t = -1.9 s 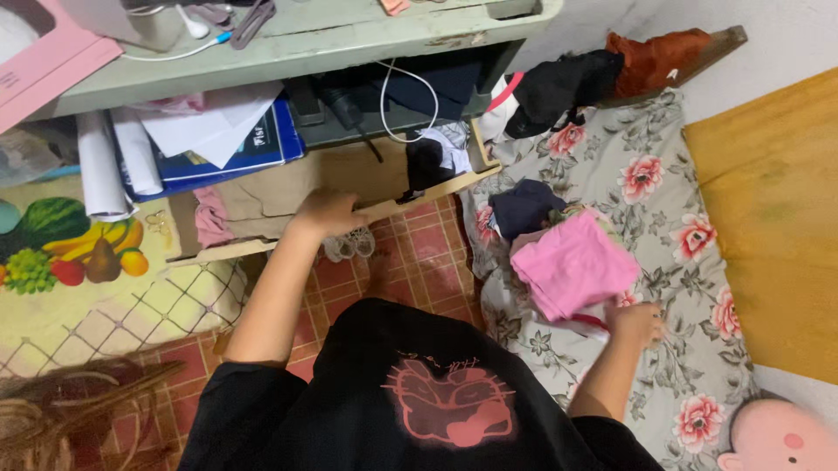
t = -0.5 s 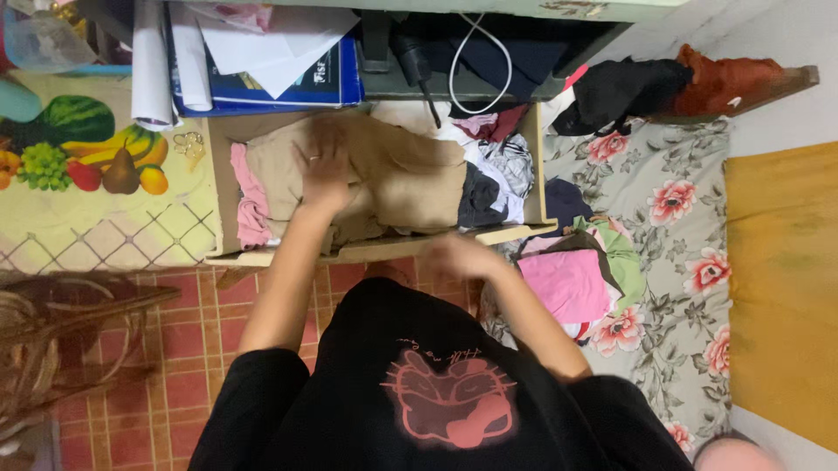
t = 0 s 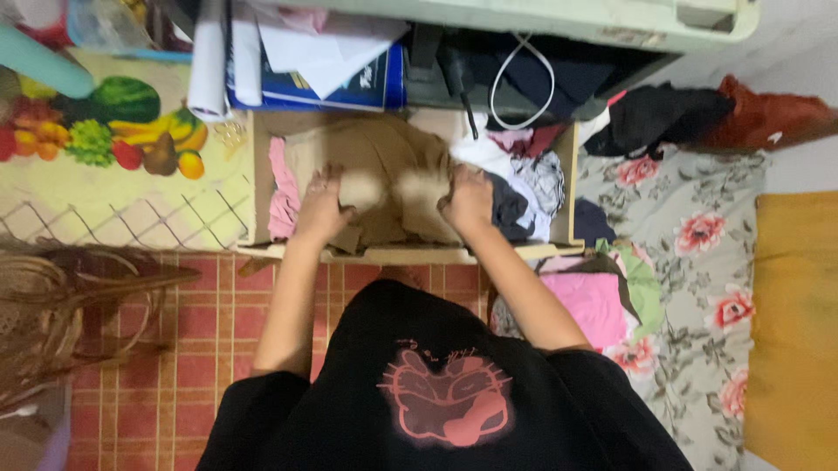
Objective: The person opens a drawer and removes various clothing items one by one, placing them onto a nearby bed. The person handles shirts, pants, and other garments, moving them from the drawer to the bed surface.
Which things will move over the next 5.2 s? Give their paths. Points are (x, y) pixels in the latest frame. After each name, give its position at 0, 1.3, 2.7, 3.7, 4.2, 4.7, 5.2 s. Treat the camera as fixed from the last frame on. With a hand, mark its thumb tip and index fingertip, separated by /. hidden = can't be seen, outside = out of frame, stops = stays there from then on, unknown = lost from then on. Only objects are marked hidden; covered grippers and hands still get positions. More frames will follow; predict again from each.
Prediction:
khaki pants: (380, 181) (669, 332) hidden hidden hidden hidden hidden
charcoal and white clothes bundle: (505, 203) (476, 204) (473, 245) (614, 285) stops
long white garment: (465, 137) (465, 137) (454, 131) (464, 186) (442, 225) (741, 351) (782, 396)
small black garment: hidden hidden hidden hidden (463, 156) (567, 263) (622, 280)
lavender and striped clothes bundle: (534, 190) (534, 190) (534, 190) (534, 190) (534, 190) (534, 190) (551, 209)
pale pink and maroon clothes bundle: (524, 140) (524, 140) (524, 140) (524, 140) (524, 140) (506, 134) (509, 134)
left hand: (353, 213)/(338, 163) (451, 222)/(470, 178) (443, 154)/(435, 115) (441, 248)/(446, 231) (416, 230)/(409, 214) (463, 143)/(442, 103) (477, 198)/(487, 152)
right hand: (437, 201)/(457, 170) (711, 370)/(736, 347) (513, 278)/(509, 232) (463, 223)/(488, 152) (454, 193)/(459, 169) (769, 364)/(770, 353) (755, 357)/(774, 357)

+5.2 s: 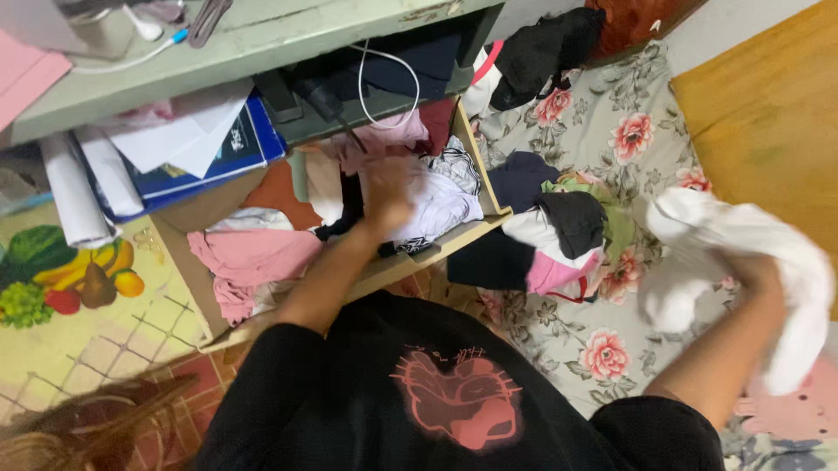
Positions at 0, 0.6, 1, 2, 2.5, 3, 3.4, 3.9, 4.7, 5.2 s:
long white garment: (740, 268) (694, 252) stops
lavender and striped clothes bundle: (439, 199) (431, 206) (448, 212) (607, 312) stops
pale pink and maroon clothes bundle: (393, 136) (393, 136) (393, 136) (417, 144) (404, 201) (699, 242) (598, 237) (553, 227) stops
olive and brown clothes bundle: hidden hidden hidden hidden hidden (407, 142) (407, 142) (402, 138) (666, 247) (644, 241)
left hand: (408, 197)/(393, 152) (413, 219)/(406, 198) (423, 225)/(410, 181) (386, 160)/(397, 140) (421, 236)/(438, 216) (654, 281)/(701, 292) (520, 262)/(535, 251) (360, 238)/(364, 232) (415, 199)/(427, 139) (384, 222)/(390, 203)
right hand: (714, 235)/(734, 226) (440, 227)/(453, 154) (464, 214)/(460, 184) (492, 189)/(506, 157) (456, 207)/(445, 209) (718, 312)/(726, 269) (651, 238)/(682, 228) (416, 165)/(423, 110) (732, 282)/(728, 270) (548, 218)/(572, 180)

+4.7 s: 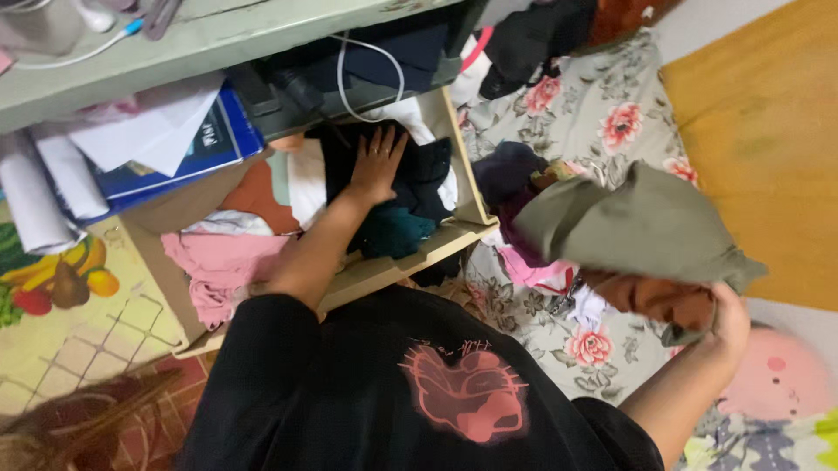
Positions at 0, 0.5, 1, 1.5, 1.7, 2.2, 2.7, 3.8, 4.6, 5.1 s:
olive and brown clothes bundle: (642, 242) (616, 241) stops
large black garment: (393, 170) (388, 193) (344, 222) (382, 212) (486, 188) (666, 218) (558, 294) stops
teal garment: (393, 232) (393, 232) (395, 227) (396, 224) (397, 223) (412, 211) (413, 229) (544, 160) stops
salmon pink and white clothes bundle: (223, 262) (223, 262) (223, 262) (223, 262) (223, 262) (223, 262) (223, 262) (303, 290) (592, 265) (469, 379)
light brown garment: (183, 209) (183, 209) (183, 209) (183, 209) (183, 209) (183, 209) (183, 209) (183, 209) (201, 194) (326, 229)
left hand: (395, 197)/(405, 135) (363, 220)/(368, 201) (349, 276)/(344, 253) (367, 253)/(362, 244) (397, 249)/(374, 212) (404, 236)/(396, 207) (383, 254)/(371, 205) (313, 261)/(300, 241) (204, 196)/(176, 208) (326, 269)/(312, 251)
right hand: (705, 274)/(701, 262) (526, 215)/(550, 177) (374, 234)/(361, 199) (431, 203)/(423, 178) (543, 194)/(543, 171) (668, 235)/(743, 207) (433, 243)/(436, 199) (340, 265)/(315, 222) (621, 218)/(680, 191) (386, 259)/(363, 183)

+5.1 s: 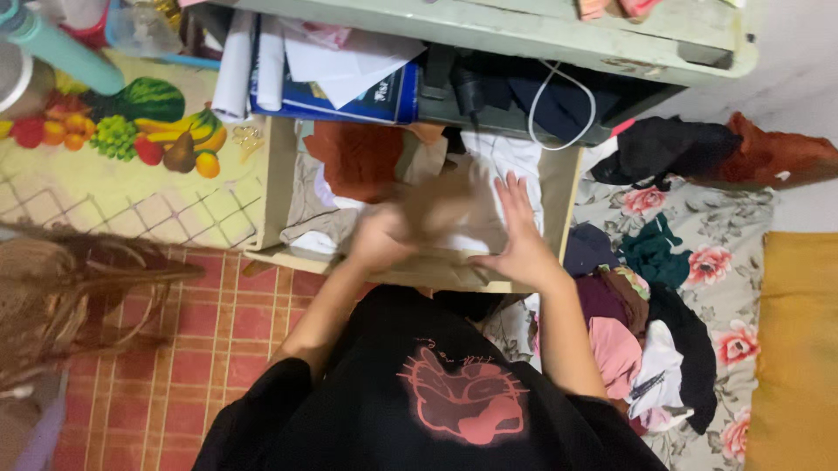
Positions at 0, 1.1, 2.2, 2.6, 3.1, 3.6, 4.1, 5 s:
light brown garment: (432, 209) (655, 334) (655, 334) (655, 334) (655, 334) (655, 334) (655, 334) hidden
rust orange garment: (356, 157) (535, 265) (698, 339) stops
peach garment: (424, 132) (424, 132) (387, 156) (424, 201) (727, 317) (607, 279) stops
sage green garment: (416, 151) (416, 151) (416, 151) (416, 151) (367, 133) (525, 230) (701, 321) (678, 338)
cream white top: (426, 160) (426, 160) (426, 160) (426, 160) (426, 160) (426, 160) (379, 154) (620, 273)
black ruffled top: (458, 175) (458, 175) (458, 175) (458, 175) (458, 175) (458, 175) (458, 175) (397, 157)
left hand: (416, 241)/(413, 221) (504, 282)/(524, 247) (377, 164)/(377, 156) (410, 266)/(422, 249) (403, 172)/(390, 142) (503, 254)/(517, 238) (420, 182)/(430, 162) (410, 187)/(392, 159)
right hand: (479, 259)/(500, 186) (545, 289)/(557, 236) (416, 219)/(419, 195) (488, 210)/(473, 202) (748, 338)/(761, 317) (532, 230)/(521, 212) (748, 353)/(774, 358) (682, 288)/(669, 269)

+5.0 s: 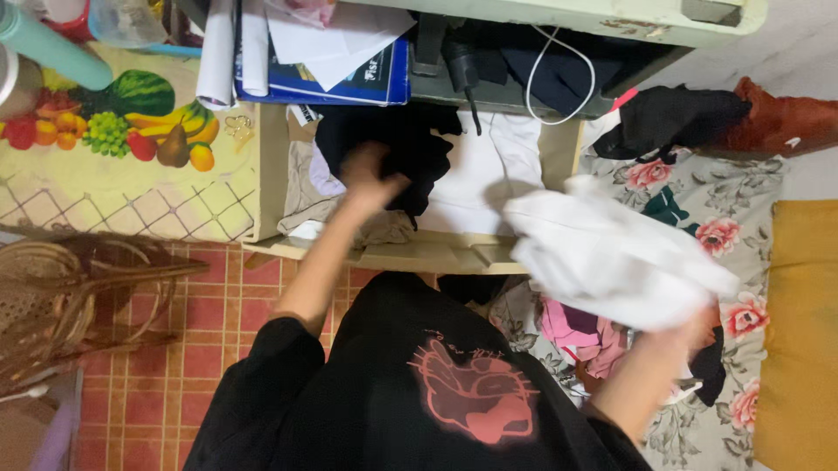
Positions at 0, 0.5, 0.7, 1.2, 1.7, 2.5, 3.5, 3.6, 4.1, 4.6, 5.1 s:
sage green garment: (675, 323) (651, 340) (651, 340) (651, 340) (651, 340) (651, 340) hidden hidden hidden hidden hidden
cream white top: (615, 259) (650, 303) (610, 283) stops
black ruffled top: (389, 150) (417, 156) (485, 185) (507, 213) (463, 222) (766, 369) (666, 310) stops
lilac garment: (323, 174) (323, 174) (323, 174) (405, 170) (495, 229) (678, 350) (662, 377) stops
beige garment with navy patterned cloth: (314, 207) (314, 207) (314, 207) (314, 207) (314, 207) (360, 191) (392, 166) (417, 193) (537, 205) (546, 215) (530, 217)
white garment with yellowish patch: hidden (308, 227) (308, 227) (308, 227) (308, 227) (308, 227) (308, 227) (308, 227) (347, 201) (360, 205) (376, 178)
left hand: (405, 181)/(385, 153) (416, 157)/(395, 138) (480, 202)/(479, 175) (455, 182)/(417, 157) (467, 227)/(464, 209) (332, 195)/(296, 180) (425, 218)/(418, 200) (463, 245)/(461, 210) (354, 215)/(347, 200) (331, 212)/(329, 190) (372, 186)/(372, 162)
right hand: (681, 272)/(668, 254) (702, 309)/(728, 302) (587, 259)/(588, 222) (524, 223)/(510, 209) (487, 228)/(489, 204) (810, 401)/(805, 343) (491, 235)/(488, 209) (472, 223)/(465, 204) (589, 223)/(589, 202) (596, 236)/(606, 203) (585, 233)/(593, 199)

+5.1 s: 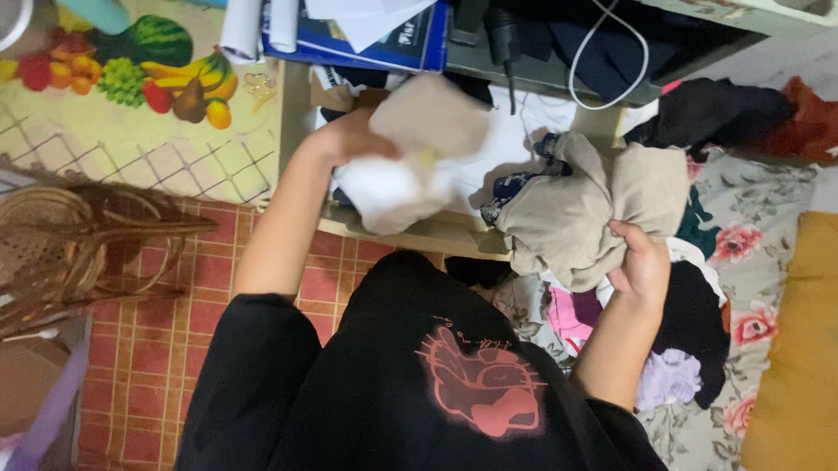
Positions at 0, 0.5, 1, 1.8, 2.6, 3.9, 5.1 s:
beige garment with navy patterned cloth: (592, 209) (607, 211) (550, 200) (158, 209) (210, 142) (781, 331) (736, 284)
white garment with yellowish patch: (412, 154) (378, 148) (337, 155) (102, 84) (295, 224) hidden (726, 323)
folded dark gray garment: (367, 135) (367, 135) (367, 135) (383, 160) (599, 233) (670, 296) (670, 296)
black and brown clothes bundle: (374, 102) (374, 102) (374, 102) (374, 102) (374, 102) (382, 109) (400, 141)
left hand: (393, 162)/(394, 136) (360, 140)/(371, 134) (360, 179)/(352, 167) (74, 278)/(81, 259) (84, 206)/(80, 171) (402, 104)/(375, 102) (358, 150)/(356, 158)
right hand: (613, 227)/(624, 192) (631, 232)/(641, 198) (559, 208)/(555, 193) (408, 177)/(420, 158) (625, 289)/(626, 261) (791, 406)/(789, 404) (415, 137)/(413, 151)

